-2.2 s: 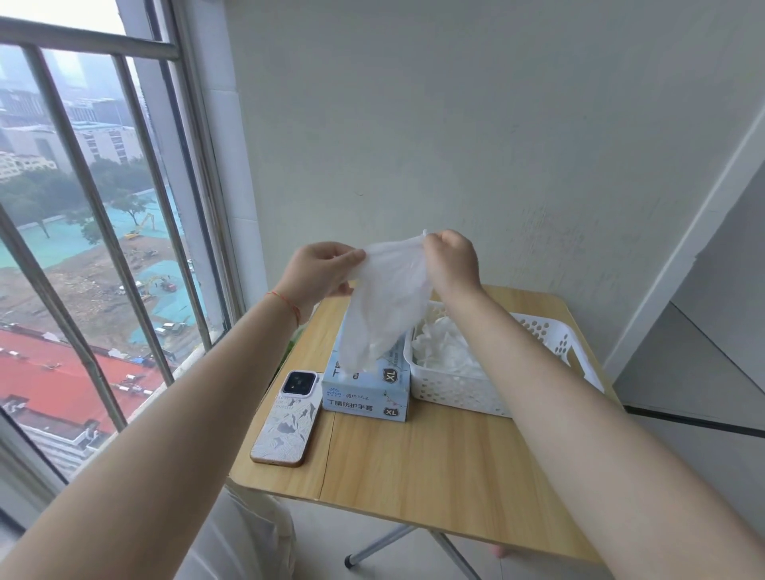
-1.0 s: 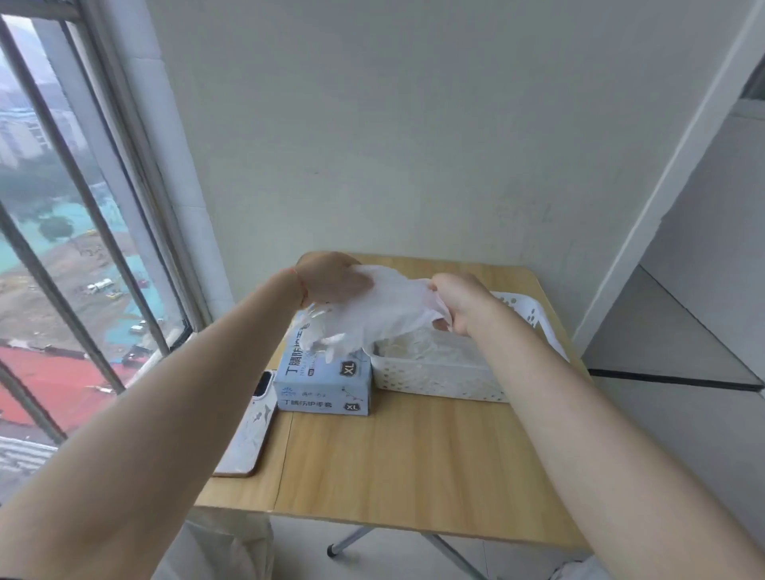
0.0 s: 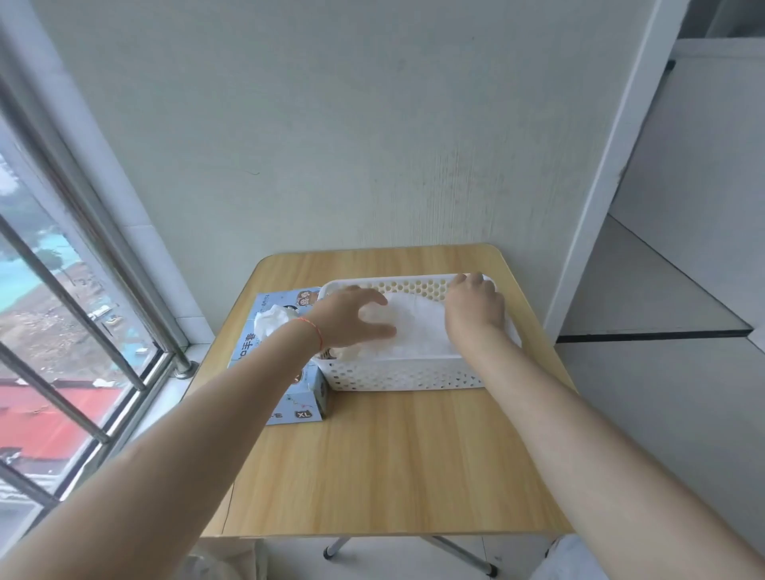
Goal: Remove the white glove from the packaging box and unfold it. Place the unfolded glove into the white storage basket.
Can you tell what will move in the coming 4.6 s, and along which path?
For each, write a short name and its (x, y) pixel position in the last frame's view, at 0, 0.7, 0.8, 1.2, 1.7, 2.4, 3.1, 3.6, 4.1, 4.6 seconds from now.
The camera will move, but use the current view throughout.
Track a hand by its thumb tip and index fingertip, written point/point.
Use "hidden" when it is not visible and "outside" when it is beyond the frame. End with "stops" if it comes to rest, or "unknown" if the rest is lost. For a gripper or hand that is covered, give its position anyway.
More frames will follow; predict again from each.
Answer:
white disposable glove: (412, 329) (444, 320) stops
white disposable glove: (273, 319) (287, 343) (284, 336) (281, 334) (259, 302) (265, 315) (258, 326) (259, 309) (274, 306) (348, 329)
left hand: (386, 323)/(381, 302) (283, 297)/(283, 305) (269, 303)/(272, 300) (257, 318)/(258, 321) (221, 259)/(226, 262) (224, 287)/(228, 279) (200, 301)/(224, 272) (239, 306)/(242, 307) (232, 291)/(246, 293) (329, 292)/(318, 305)
right hand: (465, 307)/(464, 285) (345, 291)/(343, 298) (329, 293)/(328, 299) (311, 306)/(306, 302) (257, 265)/(263, 275) (251, 268)/(262, 305) (228, 292)/(240, 289) (273, 264)/(267, 254) (295, 231)/(296, 235) (403, 287)/(398, 294)

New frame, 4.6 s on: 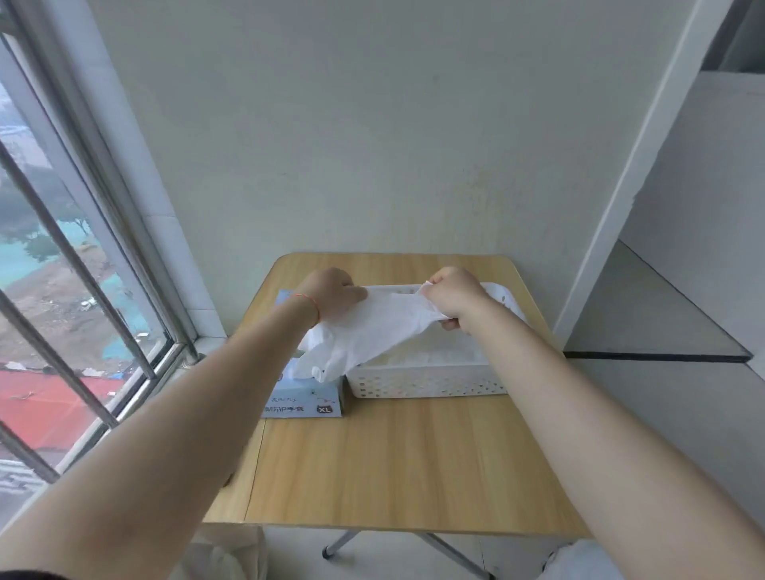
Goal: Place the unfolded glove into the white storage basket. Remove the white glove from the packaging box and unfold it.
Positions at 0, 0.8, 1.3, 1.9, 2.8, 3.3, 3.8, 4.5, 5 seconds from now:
white disposable glove: (368, 329) (467, 335) (346, 346) stops
white disposable glove: hidden hidden hidden (302, 340) (301, 303) (320, 316) (318, 318) (306, 299) (317, 292)
bunch of white gloves: hidden hidden hidden hidden (314, 333) (321, 337) (321, 337) (312, 327) (310, 318)
left hand: (355, 292)/(344, 304) (440, 361)/(427, 320) (325, 310)/(307, 290) (312, 379)/(281, 304) (310, 313)/(294, 303) (310, 314)/(312, 275) (298, 329)/(293, 334) (319, 342)/(300, 316) (322, 340)/(296, 319)
right hand: (428, 292)/(424, 298) (492, 317)/(480, 292) (357, 292)/(357, 300) (301, 312)/(300, 319) (306, 275)/(300, 278) (348, 316)/(356, 319) (330, 296)/(332, 291) (321, 254)/(311, 259) (340, 245)/(330, 246)

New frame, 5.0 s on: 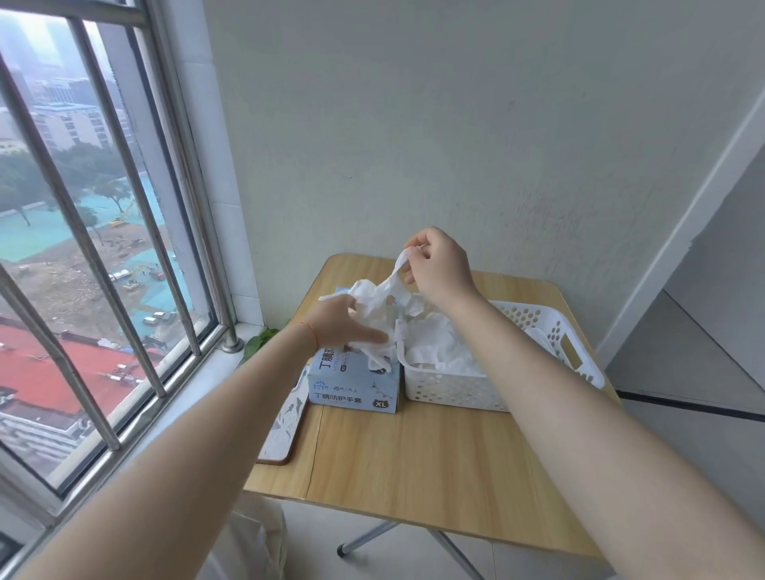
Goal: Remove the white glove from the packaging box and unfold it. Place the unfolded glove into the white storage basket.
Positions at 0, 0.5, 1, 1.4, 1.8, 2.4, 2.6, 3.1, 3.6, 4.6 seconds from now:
white disposable glove: (390, 293) (390, 296) (381, 305) (385, 282) (407, 280) (420, 327) (413, 330) (457, 351) (416, 329) (529, 344)
left hand: (385, 339)/(360, 316) (363, 299)/(363, 303) (366, 292)/(363, 288) (373, 337)/(364, 307) (368, 326)/(363, 314) (417, 284)/(404, 285) (383, 277)/(381, 287) (429, 292)/(430, 286) (379, 302)/(386, 303) (461, 318)/(467, 298)
right hand: (418, 252)/(409, 251) (417, 269)/(404, 259) (394, 286)/(393, 289) (422, 249)/(417, 255) (443, 230)/(439, 236) (400, 262)/(399, 274) (421, 306)/(425, 298) (414, 254)/(420, 258) (438, 259)/(447, 267) (557, 330)/(555, 302)

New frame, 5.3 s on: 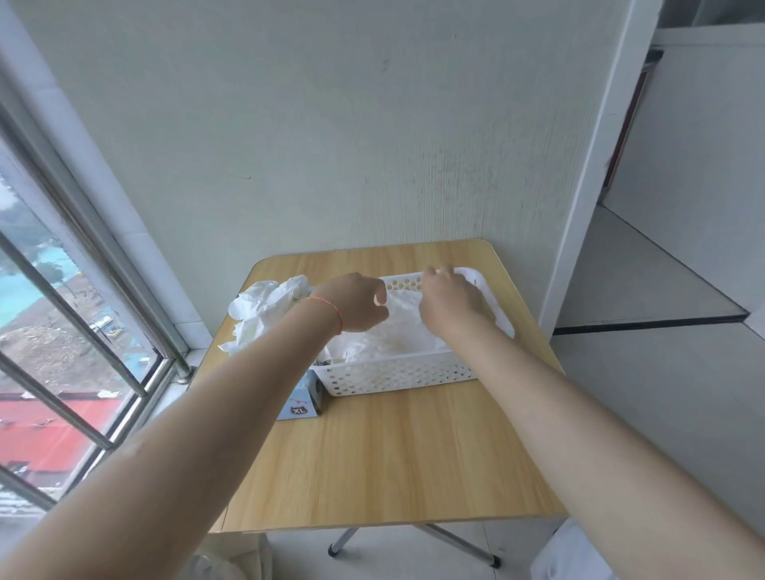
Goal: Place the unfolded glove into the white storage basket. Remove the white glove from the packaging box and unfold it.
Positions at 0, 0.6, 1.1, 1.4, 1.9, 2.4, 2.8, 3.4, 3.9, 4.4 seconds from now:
white disposable glove: (399, 328) (348, 344) stops
white disposable glove: hidden hidden (279, 327) (278, 329) (279, 307) (278, 287) (276, 288) (293, 293) (295, 277) (292, 306)
bunch of white gloves: (263, 309) (263, 309) (261, 326) (259, 334) (261, 333) (254, 320) (266, 341) (256, 333) (231, 320) (140, 384)
left hand: (377, 307)/(382, 296) (343, 292)/(350, 293) (261, 339)/(264, 347) (257, 339)/(270, 335) (269, 314)/(261, 293) (273, 334)/(258, 363) (287, 303)/(262, 296) (288, 336)/(275, 310) (276, 334)/(275, 342) (264, 266)/(274, 275)
right hand: (440, 298)/(437, 276) (383, 283)/(389, 279) (283, 347)/(296, 318) (283, 316)/(291, 321) (281, 264)/(266, 262) (297, 223)/(277, 220) (283, 228)/(269, 222) (294, 262)/(306, 268) (299, 241)/(307, 241) (290, 258)/(306, 262)

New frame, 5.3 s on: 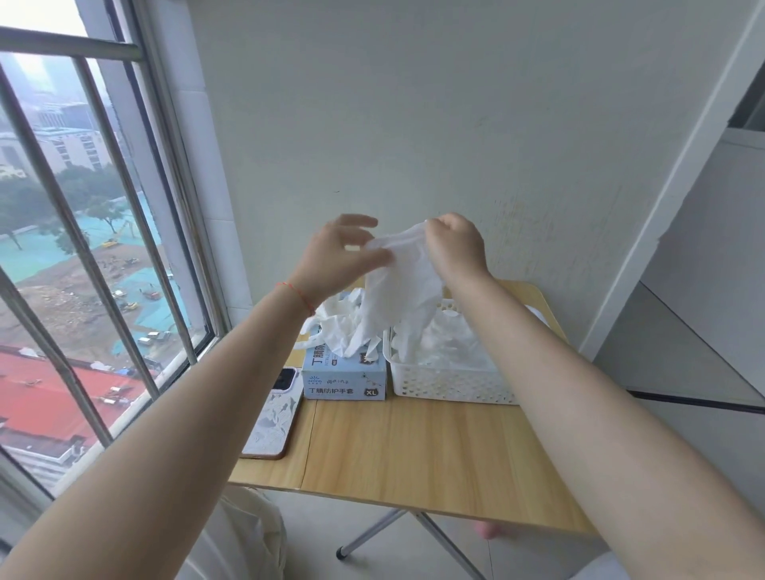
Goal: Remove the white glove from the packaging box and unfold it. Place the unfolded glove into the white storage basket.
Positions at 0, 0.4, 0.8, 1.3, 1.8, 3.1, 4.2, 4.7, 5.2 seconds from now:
white disposable glove: (403, 287) (391, 345) (380, 341) (383, 348) (386, 347) (458, 342) (488, 342) stops
white disposable glove: hidden hidden hidden hidden hidden hidden (365, 317) (354, 317) (365, 268)
bunch of white gloves: (342, 324) (342, 324) (342, 324) (342, 324) (342, 324) (342, 324) (342, 324) (329, 316) (346, 309)
left hand: (389, 256)/(383, 260) (382, 318)/(387, 310) (367, 293)/(367, 294) (386, 282)/(392, 290) (392, 277)/(390, 286) (442, 315)/(438, 313) (344, 306)/(346, 299) (353, 335)/(341, 302) (360, 330)/(351, 316)
right hand: (437, 232)/(445, 235) (390, 267)/(389, 273) (403, 298)/(393, 284) (375, 289)/(383, 304) (386, 299)/(392, 308) (521, 310)/(517, 311) (387, 309)/(392, 325) (374, 300)/(376, 310) (389, 229)/(385, 233)

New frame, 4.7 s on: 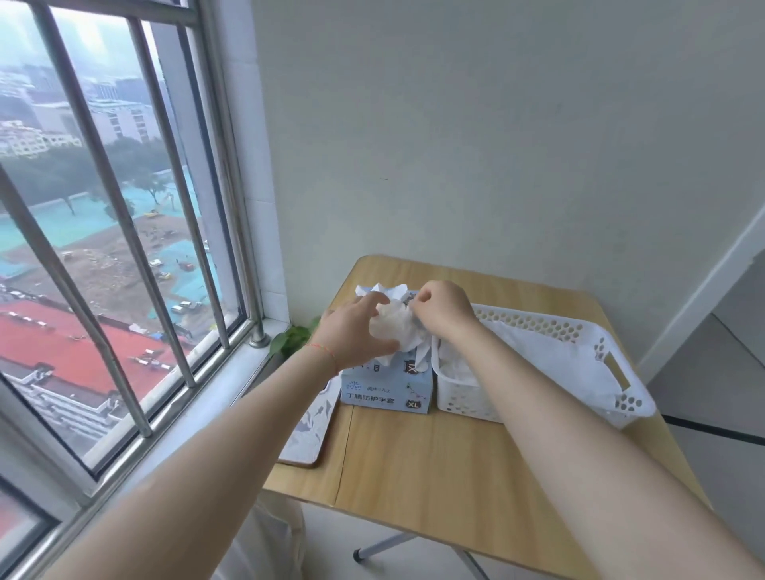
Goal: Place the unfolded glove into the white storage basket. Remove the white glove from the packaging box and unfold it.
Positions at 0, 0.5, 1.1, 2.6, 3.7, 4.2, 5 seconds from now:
white disposable glove: (400, 321) (421, 269) (418, 295) (448, 340) (543, 368) (562, 367) (562, 367)
white disposable glove: hidden hidden hidden hidden (424, 319) (424, 319) (428, 297)
bunch of white gloves: (387, 326) (398, 314) (394, 336) stops
left hand: (398, 340)/(386, 302) (406, 336)/(395, 318) (414, 238)/(416, 248) (426, 312)/(421, 320) (532, 390)/(526, 347) (417, 297)/(417, 296) (439, 323)/(411, 287)
right hand: (422, 303)/(424, 315) (452, 228)/(446, 232) (485, 234)/(478, 245) (506, 304)/(504, 308) (587, 360)/(582, 334) (463, 306)/(457, 307) (460, 259)/(444, 251)

